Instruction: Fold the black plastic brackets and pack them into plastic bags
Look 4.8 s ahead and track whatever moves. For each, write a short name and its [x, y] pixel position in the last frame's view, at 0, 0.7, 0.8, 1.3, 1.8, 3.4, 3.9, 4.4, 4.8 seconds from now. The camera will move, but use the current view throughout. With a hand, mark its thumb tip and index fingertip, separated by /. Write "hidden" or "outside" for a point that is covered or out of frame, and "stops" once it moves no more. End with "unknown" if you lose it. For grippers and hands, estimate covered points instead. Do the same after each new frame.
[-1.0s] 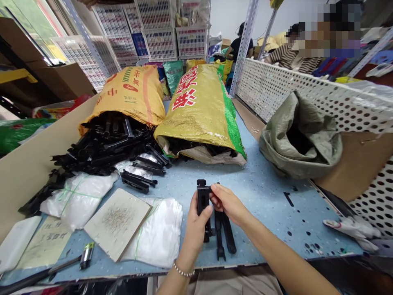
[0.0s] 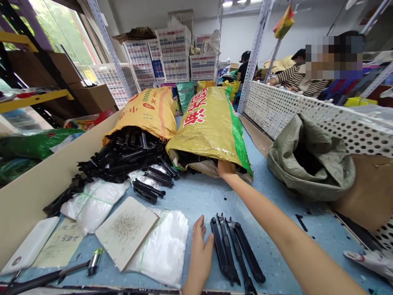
black plastic bracket set: hidden [204, 237] [207, 243] [196, 231] [225, 252] stops
black plastic bracket set: hidden hidden hidden hidden hidden [184, 226] [184, 232] [204, 246] [208, 246]
left hand: [211, 236]/[203, 219] [207, 219]/[205, 210] [208, 220]/[207, 210] [193, 214]/[194, 209] [200, 223]/[194, 212] unknown

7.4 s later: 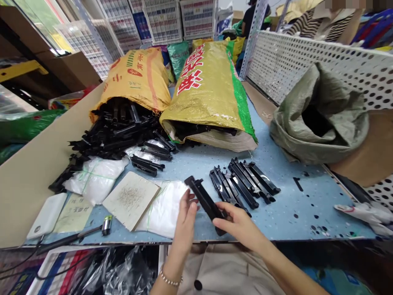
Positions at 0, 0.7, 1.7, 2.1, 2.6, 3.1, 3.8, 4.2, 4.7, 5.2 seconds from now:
black plastic bracket set: [221, 185] [221, 185] [221, 185] [221, 185] [221, 185] [223, 188] [193, 186] [180, 184] [177, 184] [177, 188]
black plastic bracket set: [206, 203] [190, 204] [180, 194] [193, 197] [177, 208] hidden hidden hidden hidden hidden
left hand: [192, 203]/[189, 195] [171, 213]/[169, 220] [152, 221]/[162, 217] [161, 209]/[164, 198] [181, 243]/[192, 216] [129, 271]/[134, 259] [170, 207]/[164, 212] [170, 207]/[163, 210] [168, 207]/[163, 209] [158, 207]/[155, 210]
right hand: [214, 223]/[210, 209] [197, 219]/[189, 216] [189, 205]/[188, 209] [200, 211]/[191, 214] [188, 223]/[184, 222] [220, 178]/[207, 178] [193, 194]/[188, 198] [179, 191]/[177, 197] [178, 190]/[177, 196] [177, 194]/[178, 200]

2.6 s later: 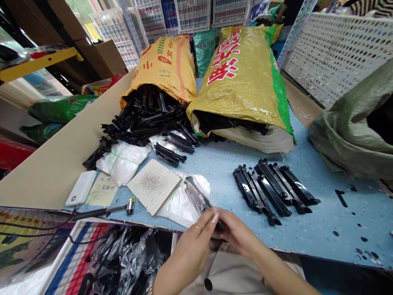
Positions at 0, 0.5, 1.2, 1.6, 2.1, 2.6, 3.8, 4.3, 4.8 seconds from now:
black plastic bracket set: [263, 198] [263, 198] [263, 198] [263, 198] [263, 198] [263, 198] [263, 198] [258, 200] [237, 194]
black plastic bracket set: [247, 188] [248, 190] [220, 183] [206, 178] [204, 177] [202, 182] [188, 207] hidden hidden
left hand: [205, 237]/[219, 213] [153, 253]/[157, 242] [192, 199]/[186, 203] [192, 200]/[185, 201] [190, 199]/[185, 201] [182, 197]/[179, 200] [195, 262]/[209, 249] [179, 223]/[182, 222] [188, 197]/[187, 203]
right hand: [213, 219]/[207, 217] [247, 178]/[231, 176] [221, 191]/[214, 194] [206, 185]/[202, 191] [206, 184]/[203, 190] [202, 187]/[201, 194] [203, 243]/[194, 238] [270, 207]/[263, 194] [238, 200]/[231, 200]

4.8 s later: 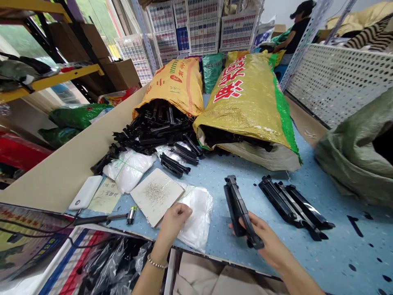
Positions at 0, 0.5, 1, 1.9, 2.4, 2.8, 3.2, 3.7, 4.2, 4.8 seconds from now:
black plastic bracket set: [308, 211] [308, 211] [308, 211] [308, 211] [308, 211] [308, 211] [308, 211] [308, 211] [302, 207] [241, 238]
black plastic bracket set: [281, 200] [281, 200] [281, 200] [248, 203] [224, 222] [216, 199] [210, 201] [196, 223] hidden hidden
black plastic bracket set: [241, 211] [208, 202] [202, 219] hidden hidden hidden hidden hidden hidden hidden
clear plastic bag: hidden hidden hidden [194, 214] [194, 215] [195, 215] [192, 218] [199, 222] hidden hidden
left hand: [190, 210]/[188, 216] [174, 215]/[184, 204] [205, 261]/[218, 230] [194, 224]/[197, 227] [201, 222]/[188, 225] [197, 221]/[193, 226] [174, 220]/[184, 214] [202, 263]/[216, 237] [153, 289]/[161, 276] [203, 223]/[200, 228]
right hand: [242, 218]/[234, 218] [210, 213]/[209, 216] [205, 235]/[203, 236] [264, 203]/[248, 195] [235, 228]/[231, 232] [222, 212]/[218, 215] [216, 217]/[213, 218] [206, 240]/[204, 241] [302, 211]/[299, 202] [243, 247]/[233, 240]

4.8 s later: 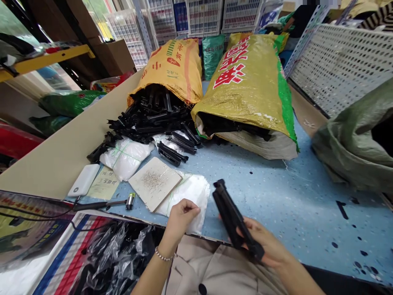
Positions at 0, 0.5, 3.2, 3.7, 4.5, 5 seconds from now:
black plastic bracket set: [235, 220] [224, 206] hidden hidden hidden hidden
black plastic bracket set: [183, 143] [183, 143] [183, 143] [189, 143] [227, 204] [227, 202]
left hand: [199, 208]/[197, 212] [185, 212]/[195, 210] [184, 202]/[184, 197] [186, 204]/[186, 192] [233, 191]/[234, 190] [237, 200]/[232, 192]
right hand: [236, 228]/[227, 223] [230, 217]/[226, 217] [208, 187]/[204, 186] [195, 157]/[194, 143] [246, 209]/[241, 213] [239, 225]/[237, 240]

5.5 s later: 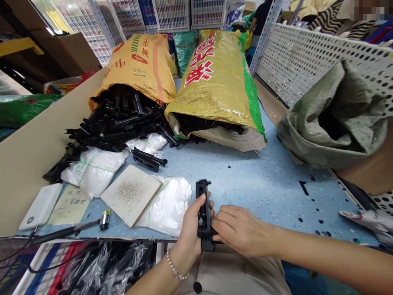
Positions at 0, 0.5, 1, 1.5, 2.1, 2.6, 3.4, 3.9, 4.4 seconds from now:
black plastic bracket set: [204, 215] [202, 208] [229, 211] [243, 213] stops
black plastic bracket set: [148, 160] [148, 160] [148, 160] [160, 176] [202, 201] [201, 205] [207, 212] [205, 218] [219, 203]
left hand: [204, 199]/[210, 199] [203, 194]/[206, 192] [225, 189]/[226, 184] [163, 195]/[170, 182] [205, 196]/[194, 178] [201, 188]/[197, 177] [209, 191]/[212, 190] [208, 190]/[212, 197] [217, 190]/[211, 179]
right hand: [215, 238]/[216, 240] [215, 230]/[218, 237] [172, 168]/[171, 168] [173, 171]/[167, 190] [212, 186]/[213, 194] [216, 205]/[217, 205] [218, 193]/[221, 195] [219, 195]/[224, 197] [231, 137]/[228, 137]

